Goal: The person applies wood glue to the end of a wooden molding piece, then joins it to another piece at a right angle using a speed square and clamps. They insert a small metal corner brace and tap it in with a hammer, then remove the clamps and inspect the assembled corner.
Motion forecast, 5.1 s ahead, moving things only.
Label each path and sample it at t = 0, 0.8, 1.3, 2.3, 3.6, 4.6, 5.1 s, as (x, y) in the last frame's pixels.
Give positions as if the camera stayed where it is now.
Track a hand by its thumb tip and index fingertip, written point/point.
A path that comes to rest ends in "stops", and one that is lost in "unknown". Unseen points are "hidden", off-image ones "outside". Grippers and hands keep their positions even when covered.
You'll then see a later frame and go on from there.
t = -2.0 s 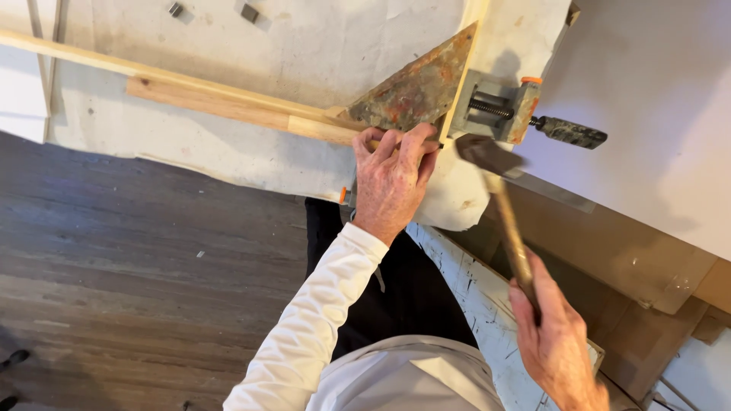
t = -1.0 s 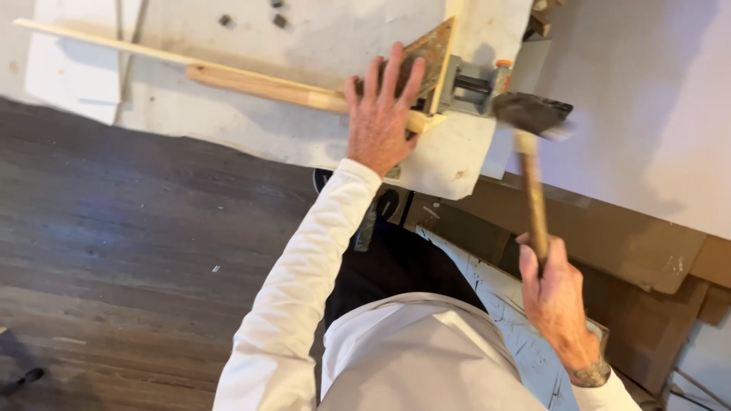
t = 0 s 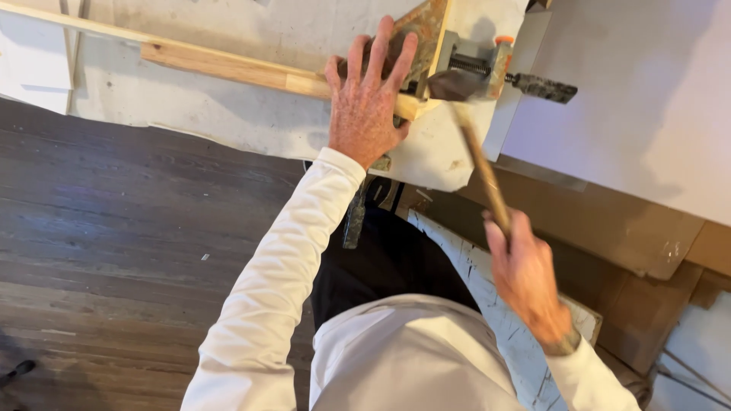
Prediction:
wooden-handled hammer: (477, 154) (610, 176) (469, 150) (466, 160) (219, 107) stops
black clamp screw handle: (546, 88) (546, 88) (546, 88) (546, 88) (546, 88) (529, 108) (546, 88)
left hand: (407, 126)/(411, 38) (403, 125)/(411, 40) (409, 126)/(412, 38) (410, 124)/(411, 38) (355, 224)/(337, 204) (377, 223)/(354, 236) (360, 233)/(353, 229)
right hand: (496, 232)/(496, 219) (535, 241)/(528, 224) (495, 222)/(493, 214) (493, 223)/(496, 217) (395, 159)/(388, 107) (516, 116)/(530, 109) (555, 85)/(550, 116)

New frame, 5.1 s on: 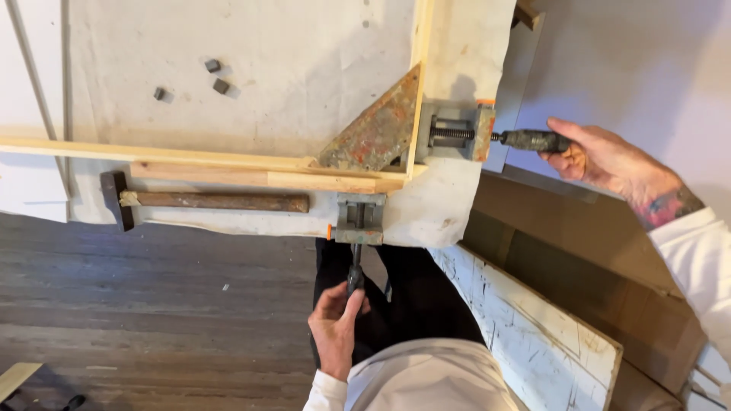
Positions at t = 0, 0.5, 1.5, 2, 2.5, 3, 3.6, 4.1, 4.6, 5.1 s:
paint-stained triangular block: (380, 131) (380, 131) (380, 131) (380, 131) (357, 66) (308, 59) stops
L-shaped wooden frame half: (286, 162) (286, 162) (286, 162) (286, 162) (286, 162) (368, 168) (317, 259) hidden outside outside
left hand: (359, 293)/(353, 288) (349, 283)/(373, 290) (344, 277)/(349, 274) (357, 183)/(344, 135) (371, 116)/(316, 41) (359, 168)/(334, 149) (240, 323)/(181, 324) unknown
right hand: (549, 125)/(547, 157) (533, 166)/(555, 127) (537, 155)/(545, 134) (560, 153)/(583, 132) (561, 135)/(573, 115) (432, 25)/(448, 22) unknown

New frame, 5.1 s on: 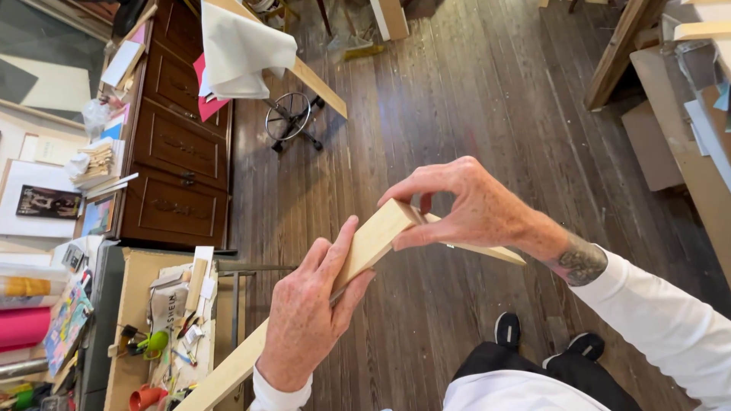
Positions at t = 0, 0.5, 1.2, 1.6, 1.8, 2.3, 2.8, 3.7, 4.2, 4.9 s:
L-shaped wooden frame half: (383, 228) (388, 236) (367, 193) (504, 22) outside outside outside outside outside hidden
left hand: (369, 275)/(351, 221) (381, 279)/(355, 229) (359, 255)/(338, 227) unknown
right hand: (396, 247)/(385, 211) (444, 260)/(411, 186) (528, 279)/(527, 241) outside outside outside outside outside outside outside

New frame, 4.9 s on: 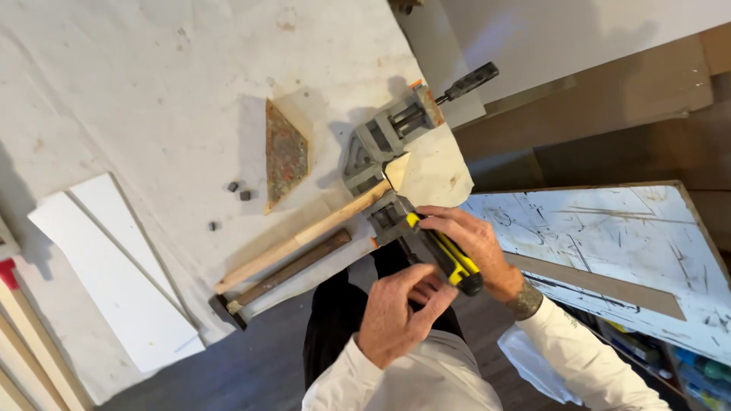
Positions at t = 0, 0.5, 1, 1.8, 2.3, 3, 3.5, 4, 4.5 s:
yellow and black utility knife: (445, 253) (424, 205) (414, 209) (423, 205) (416, 191) (417, 214) (426, 202) (477, 192) (394, 278)
left hand: (448, 286)/(437, 283) (376, 207)/(365, 188) (375, 208)/(363, 189) (378, 207)/(364, 189) (380, 209)/(363, 189) (378, 207)/(364, 191) (380, 209)/(364, 189) (400, 221)/(374, 192) (248, 346)/(255, 344)
right hand: (429, 240)/(418, 224) (399, 189)/(390, 170) (390, 200)/(383, 179) (393, 204)/(383, 180) (388, 181)/(382, 166) (395, 198)/(385, 180) (396, 197)/(386, 180) (453, 191)/(438, 179) (370, 298)/(354, 285)

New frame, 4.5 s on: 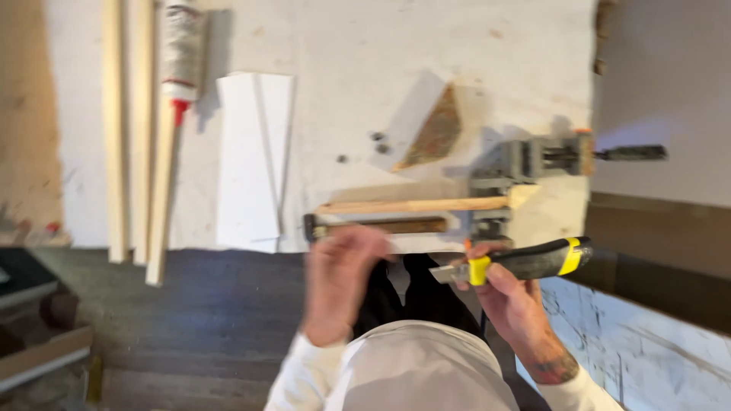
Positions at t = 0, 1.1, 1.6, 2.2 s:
yellow and black utility knife: (520, 263) (69, 212) (54, 204) (54, 204)
long wooden molding strip: (163, 183) (163, 183) (134, 103) outside
left hand: (380, 243)/(383, 246) (162, 332)/(168, 331) (185, 181)/(158, 156) (93, 271)/(68, 253)
right hand: (489, 267)/(475, 251) (87, 204)/(59, 208) (178, 194)/(186, 221) (141, 156)/(144, 148)

